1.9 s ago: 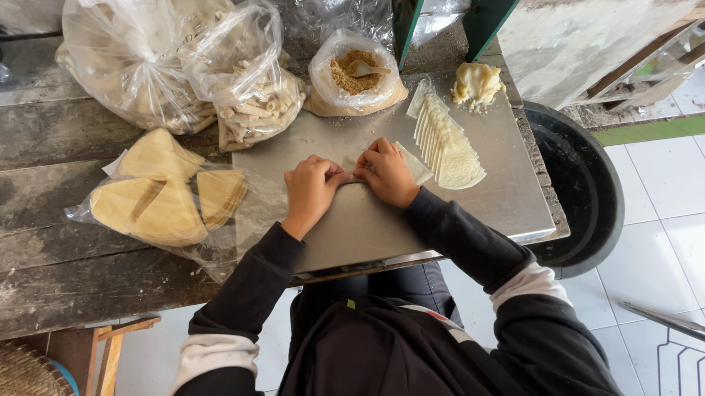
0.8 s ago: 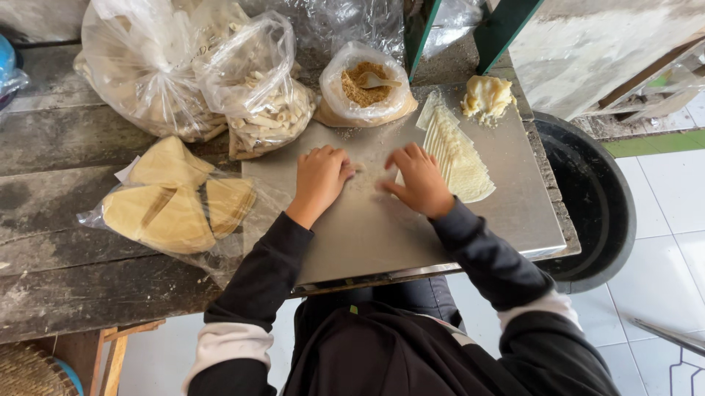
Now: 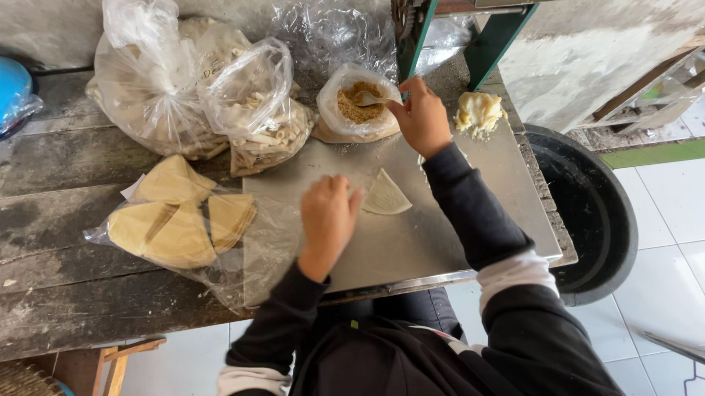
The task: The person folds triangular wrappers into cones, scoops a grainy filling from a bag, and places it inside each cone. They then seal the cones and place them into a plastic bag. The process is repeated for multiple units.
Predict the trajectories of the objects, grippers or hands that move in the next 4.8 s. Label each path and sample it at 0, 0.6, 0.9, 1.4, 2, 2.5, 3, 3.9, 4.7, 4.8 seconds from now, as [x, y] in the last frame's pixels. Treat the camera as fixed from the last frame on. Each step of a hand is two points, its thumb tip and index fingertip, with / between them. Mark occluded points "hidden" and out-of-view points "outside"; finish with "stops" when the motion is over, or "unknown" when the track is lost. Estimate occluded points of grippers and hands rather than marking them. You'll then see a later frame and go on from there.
small plastic spoon: [370, 100] [359, 99] [353, 98] [385, 98] [388, 197] [395, 200] [369, 87] [401, 138] [404, 188] [403, 149]
left hand: [361, 189]/[345, 187] [376, 206]/[367, 200] [370, 202]/[365, 197] [369, 205]/[362, 197] [367, 209]/[354, 189] [362, 207]/[350, 191] [363, 210]/[356, 212] [362, 207]/[354, 205] stops
right hand: [393, 103]/[405, 90] [346, 76]/[351, 77] [358, 100]/[355, 96] [419, 85]/[407, 89] [418, 201]/[409, 195] [419, 225]/[406, 214] [381, 88]/[378, 83] [442, 125]/[428, 129] [432, 203]/[420, 196] [432, 161]/[426, 160]

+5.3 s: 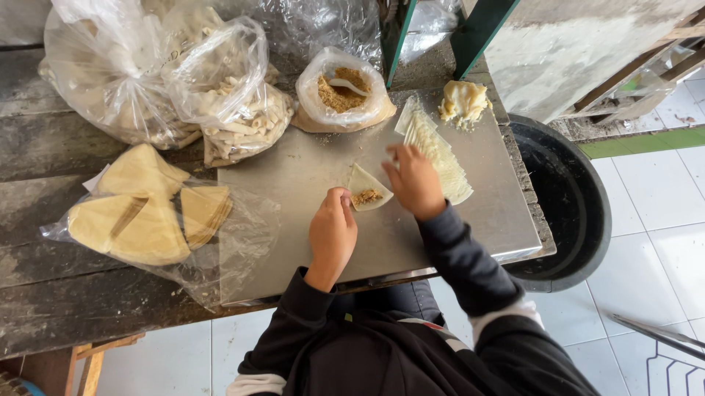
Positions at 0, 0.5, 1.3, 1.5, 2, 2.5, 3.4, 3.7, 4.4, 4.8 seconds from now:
triangular pastry wrapper: [367, 190] [372, 187] [366, 185] [361, 181] [362, 185] [362, 188] [364, 187] [357, 167] [228, 39] hidden
left hand: [347, 199]/[345, 195] [362, 199]/[365, 192] [361, 201]/[363, 200] [365, 192]/[361, 193] [360, 194]/[357, 195] [364, 192]/[357, 192] [357, 186]/[350, 181] [353, 152]/[346, 150] [216, 53]/[208, 52] [278, 79]/[278, 76]
right hand: [384, 162]/[389, 149] [393, 194]/[398, 190] [374, 209]/[370, 194] [367, 190]/[369, 187] [368, 200]/[372, 190] [367, 193]/[370, 185] [370, 181]/[376, 177] [359, 143]/[370, 140] [372, 149]/[367, 146] [467, 177]/[470, 171]

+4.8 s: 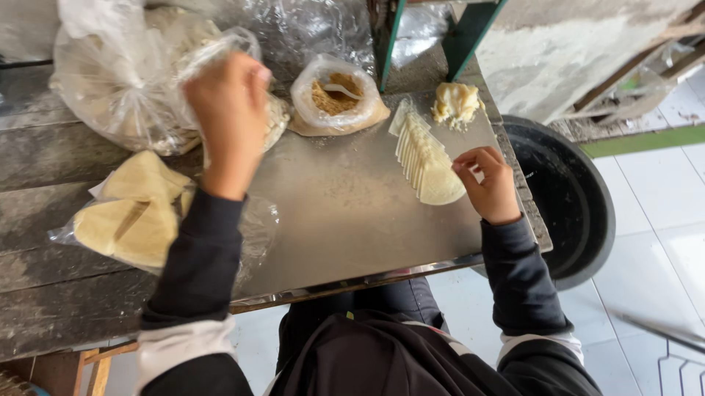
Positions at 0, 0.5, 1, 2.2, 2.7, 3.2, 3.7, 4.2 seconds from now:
triangular pastry wrapper: [441, 185] [443, 170] hidden [364, 175] stops
small plastic spoon: [339, 89] [339, 89] [339, 89] [332, 83] [331, 77] [329, 74] [325, 71] [340, 92]
left hand: [263, 82]/[263, 80] [424, 190]/[427, 185] [402, 186]/[399, 170] [347, 175]/[350, 154] [349, 178]/[353, 163] [350, 177]/[357, 163] [348, 176]/[356, 163] [345, 177]/[347, 155]
right hand: [453, 168]/[456, 162] [438, 198]/[439, 191] [425, 113]/[425, 113] [358, 79]/[361, 83] [354, 74]/[356, 74] [318, 78]/[316, 73] [330, 67]/[325, 61] [361, 92]/[356, 86]

